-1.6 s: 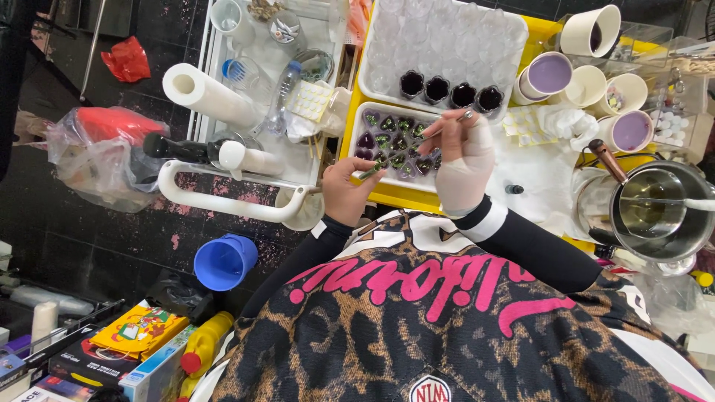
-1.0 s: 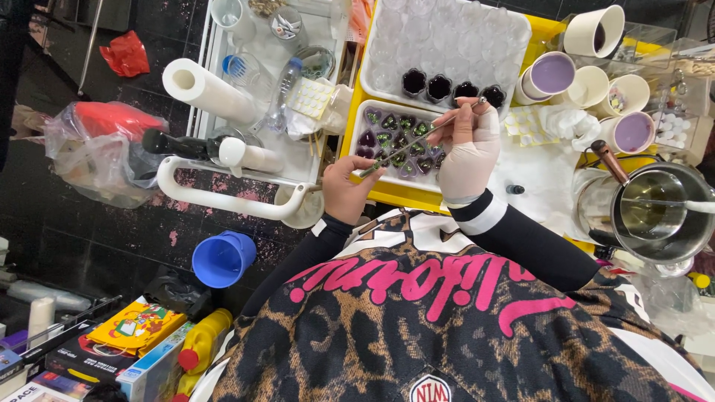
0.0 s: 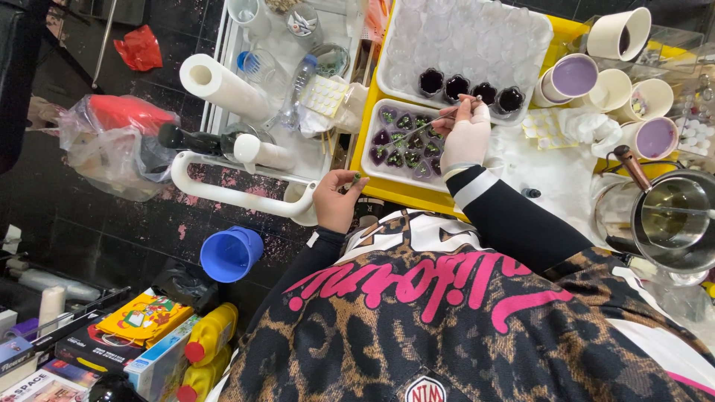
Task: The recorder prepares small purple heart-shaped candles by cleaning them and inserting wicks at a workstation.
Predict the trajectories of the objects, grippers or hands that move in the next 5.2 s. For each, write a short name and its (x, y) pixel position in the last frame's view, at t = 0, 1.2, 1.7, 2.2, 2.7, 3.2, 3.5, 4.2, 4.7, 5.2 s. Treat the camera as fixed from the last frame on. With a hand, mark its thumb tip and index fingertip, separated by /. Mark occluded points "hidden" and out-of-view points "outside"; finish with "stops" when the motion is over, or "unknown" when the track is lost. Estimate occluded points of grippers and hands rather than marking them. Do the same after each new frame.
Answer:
thin metal spatula tool: (429, 124) (427, 122) (428, 125) (423, 125) (422, 127) (428, 125) (435, 122) (441, 139) (443, 134) (444, 131)
small vial of green glitter: (354, 180) (356, 180) (356, 178) (355, 178) (355, 178) (356, 179) (361, 176) (380, 169) stops
left hand: (365, 180)/(353, 176) (368, 179)/(356, 175) (366, 179)/(356, 175) (365, 179)/(355, 175) (365, 179)/(354, 175) (365, 179)/(354, 176) (371, 175)/(360, 171) (392, 171)/(380, 167) (396, 170)/(385, 166) (391, 167)/(379, 162)
right hand: (468, 100)/(459, 97) (459, 99)/(450, 97) (460, 102)/(451, 99) (452, 103)/(441, 100) (451, 106)/(442, 102) (458, 103)/(449, 99) (481, 92)/(472, 87) (470, 124)/(464, 118) (474, 115)/(467, 112) (490, 103)/(481, 99)

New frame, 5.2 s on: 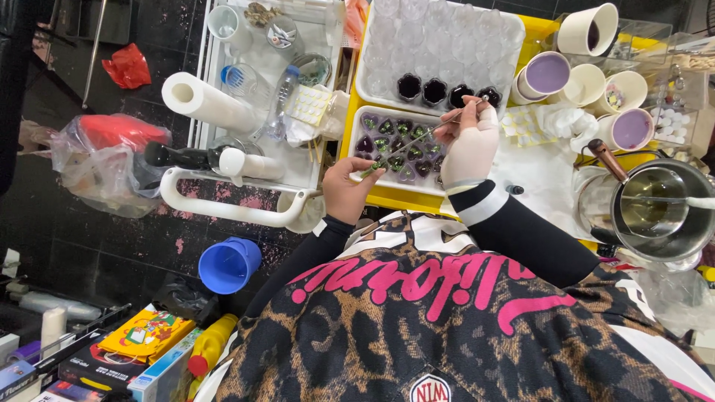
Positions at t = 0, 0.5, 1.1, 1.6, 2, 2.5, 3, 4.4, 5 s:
thin metal spatula tool: (431, 132) (425, 118) (417, 115) (412, 113) (399, 112) (415, 112) (416, 115) (428, 137) (414, 141)
small vial of green glitter: (369, 171) (358, 181) (352, 182) (354, 183) (353, 183) (353, 184) (350, 183) (365, 176) (366, 176)
left hand: (380, 170)/(369, 166) (367, 181)/(356, 177) (362, 182)/(351, 179) (364, 182)/(353, 179) (364, 181)/(353, 178) (362, 183)/(352, 180) (360, 184)/(349, 181) (377, 174)/(367, 171) (377, 176)/(366, 172)
right hand: (474, 102)/(465, 98) (465, 94)/(457, 91) (448, 91)/(440, 88) (434, 94)/(426, 91) (412, 94)/(405, 93) (443, 89)/(434, 85) (449, 93)/(440, 90) (461, 116)/(453, 112) (437, 121)/(433, 117)

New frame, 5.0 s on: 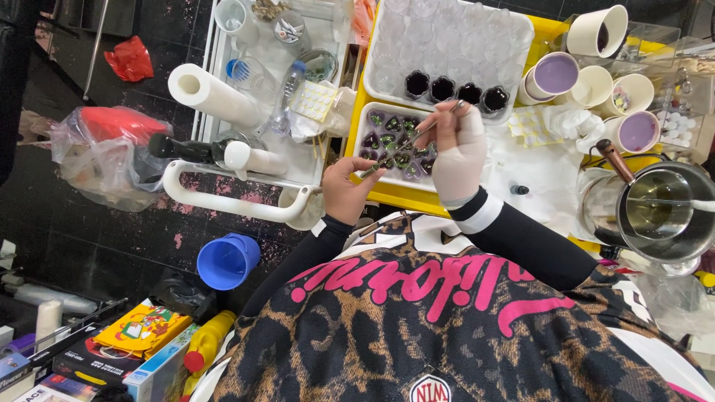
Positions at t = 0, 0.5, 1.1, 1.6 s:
thin metal spatula tool: (420, 135) (433, 128) (432, 119) (423, 118)
small vial of green glitter: (370, 171) (370, 169) (358, 171) (354, 176)
left hand: (382, 170)/(369, 167) (381, 169)/(371, 165) (367, 173)/(355, 169) (364, 176)/(353, 173)
right hand: (444, 115)/(439, 111) (473, 101)/(463, 95) (475, 94)/(466, 90) (455, 99)/(447, 96)

